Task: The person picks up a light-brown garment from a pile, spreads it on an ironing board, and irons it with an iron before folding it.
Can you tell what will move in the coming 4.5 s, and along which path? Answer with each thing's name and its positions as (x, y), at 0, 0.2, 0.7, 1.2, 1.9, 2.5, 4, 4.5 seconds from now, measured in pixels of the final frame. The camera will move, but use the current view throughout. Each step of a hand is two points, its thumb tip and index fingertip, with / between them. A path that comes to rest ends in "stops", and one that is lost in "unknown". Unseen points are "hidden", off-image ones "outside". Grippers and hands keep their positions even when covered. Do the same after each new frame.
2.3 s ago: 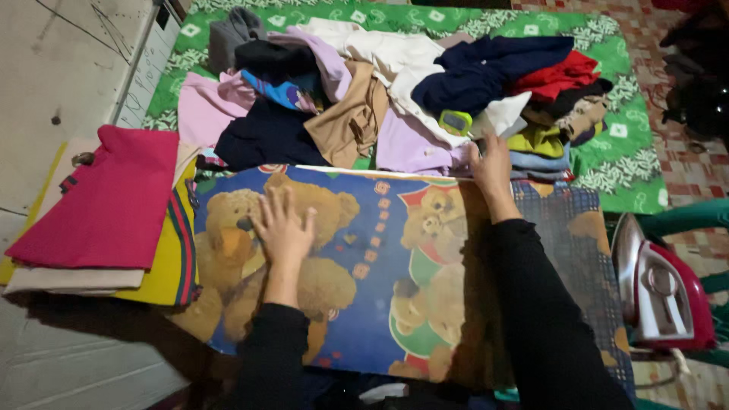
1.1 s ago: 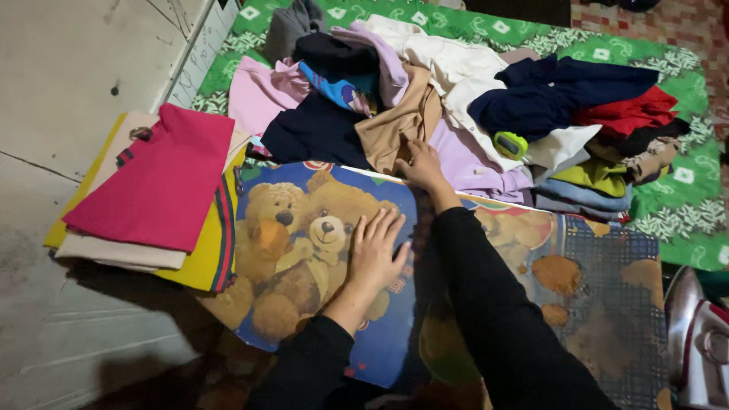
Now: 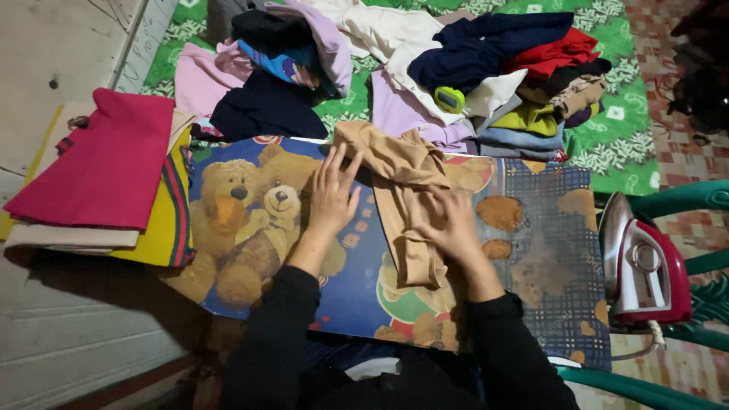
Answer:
light-brown garment: (401, 188) (393, 186) (361, 202) (426, 184) (411, 208) (395, 211) (398, 215) (393, 217)
left hand: (359, 189)/(360, 154) (360, 178)/(363, 160) (280, 193)/(280, 178) (297, 187)/(302, 163) (361, 242)/(353, 204) (348, 203)/(339, 179) (316, 213)/(302, 184) (334, 213)/(340, 194)
right hand: (415, 227)/(432, 189) (409, 227)/(425, 188) (527, 215)/(518, 192) (596, 218)/(603, 198) (421, 210)/(431, 182) (421, 211)/(431, 189) (440, 221)/(451, 190) (524, 239)/(540, 231)

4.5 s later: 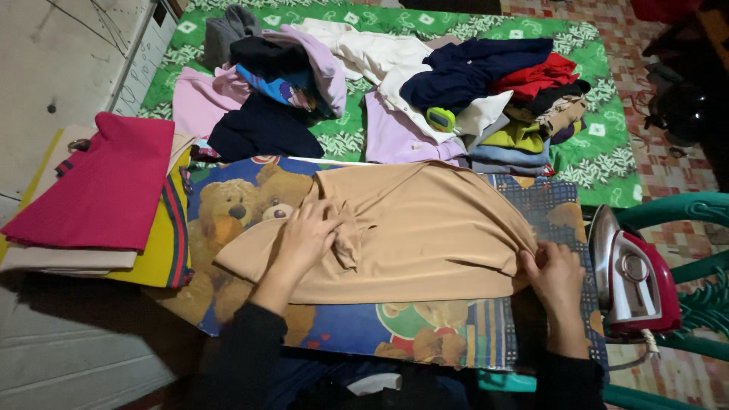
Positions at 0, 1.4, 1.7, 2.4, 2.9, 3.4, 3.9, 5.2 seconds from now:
left hand: (335, 230)/(340, 212) (338, 221)/(335, 196) (340, 220)/(337, 196) (352, 259)/(337, 223) (267, 252)/(249, 233) (243, 243)/(234, 228) (365, 258)/(352, 224) (353, 241)/(344, 216)
right hand: (522, 253)/(537, 244) (547, 256)/(549, 247) (586, 259)/(606, 243) (425, 263)/(437, 225) (545, 276)/(561, 267) (571, 281)/(587, 280) (396, 285)/(408, 246) (454, 241)/(470, 208)

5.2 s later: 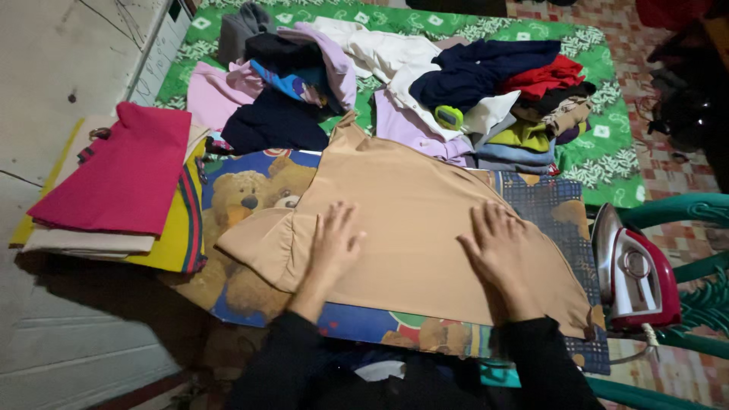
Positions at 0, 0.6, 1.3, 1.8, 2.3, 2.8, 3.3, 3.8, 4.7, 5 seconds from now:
light-brown garment: (407, 233) (408, 231) (407, 236) (406, 233) (405, 235) (403, 231) (405, 231) (404, 238) (396, 233) (392, 224)
red and white iron: (634, 270) (634, 270) (634, 270) (634, 270) (634, 270) (634, 270) (634, 270) (634, 270) (504, 252) (404, 264)
left hand: (360, 236)/(352, 210) (278, 234)/(258, 216) (296, 238)/(280, 211) (286, 238)/(278, 206) (266, 244)/(259, 222) (249, 216)/(249, 206) (369, 239)/(360, 205) (330, 238)/(313, 206) (289, 230)/(282, 210) (320, 234)/(310, 209)
right hand: (460, 238)/(476, 207) (449, 260)/(461, 227) (532, 248)/(544, 232) (532, 244)/(546, 229) (469, 242)/(482, 219) (468, 241)/(480, 218) (442, 248)/(457, 216) (570, 244)/(593, 226) (510, 246)/(515, 224) (401, 254)/(396, 232)

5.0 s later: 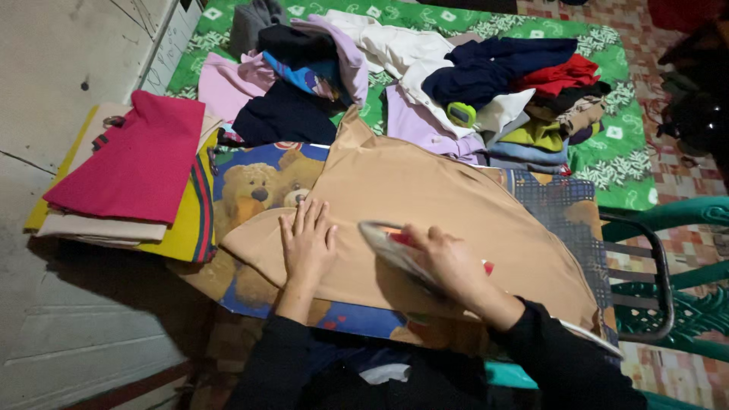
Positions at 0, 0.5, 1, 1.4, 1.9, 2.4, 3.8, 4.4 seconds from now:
light-brown garment: (408, 222) (395, 238) (396, 236) (400, 239) (400, 232) stops
red and white iron: (419, 262) (431, 226) (415, 222) (404, 230) (419, 234) (500, 238) (372, 276) (406, 204)
left hand: (334, 230)/(325, 205) (301, 221)/(296, 201) (296, 220)/(294, 201) (331, 222)/(329, 193) (336, 222)/(334, 198) (351, 231)/(336, 197) (311, 220)/(314, 198) (314, 223)/(313, 199)
right hand: (415, 252)/(411, 230) (431, 219)/(411, 200) (399, 208)/(396, 191) (396, 224)/(391, 204) (407, 227)/(406, 207) (498, 224)/(505, 204) (361, 286)/(354, 267) (395, 196)/(395, 173)

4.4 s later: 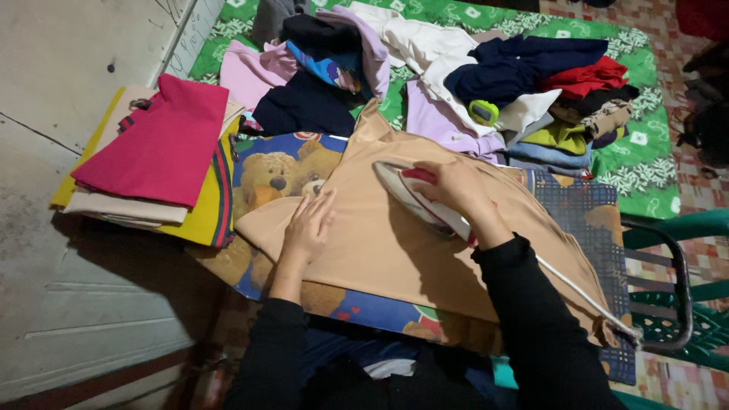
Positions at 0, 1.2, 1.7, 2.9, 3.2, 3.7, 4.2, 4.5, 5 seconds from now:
red and white iron: (426, 198) (453, 284) (515, 234) (528, 290) (543, 290) (518, 278) (512, 227) (507, 214) (458, 280)
left hand: (332, 213)/(332, 190) (371, 210)/(366, 183) (376, 212)/(368, 183) stops
right hand: (415, 189)/(415, 166) (448, 280)/(445, 252) (514, 224)/(519, 200) (530, 289)/(530, 259) (546, 285)/(560, 261) (516, 280)/(513, 256) (510, 214)/(521, 193) (503, 206)/(507, 182) (449, 278)/(446, 249)

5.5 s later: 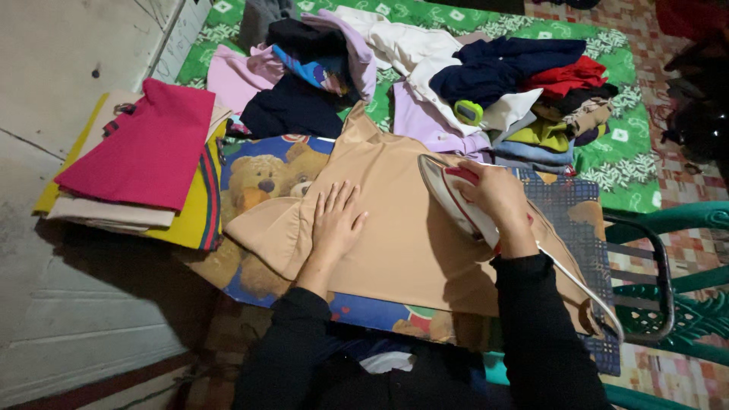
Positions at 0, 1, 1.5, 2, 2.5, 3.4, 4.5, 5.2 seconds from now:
red and white iron: (461, 200) (423, 201) (398, 241) (424, 192) (400, 265) (466, 269) (429, 259) (423, 231)
left hand: (364, 215)/(356, 186) (332, 208)/(326, 187) (323, 200)/(322, 183) (327, 203)/(325, 188) (331, 207)/(325, 187) (333, 206)/(325, 184) (326, 207)/(321, 185) (324, 205)/(320, 184)
right hand: (456, 187)/(461, 164) (412, 189)/(413, 169) (388, 240)/(383, 220) (417, 180)/(419, 159) (389, 268)/(384, 248) (459, 270)/(452, 246) (430, 254)/(425, 232) (418, 225)/(413, 204)

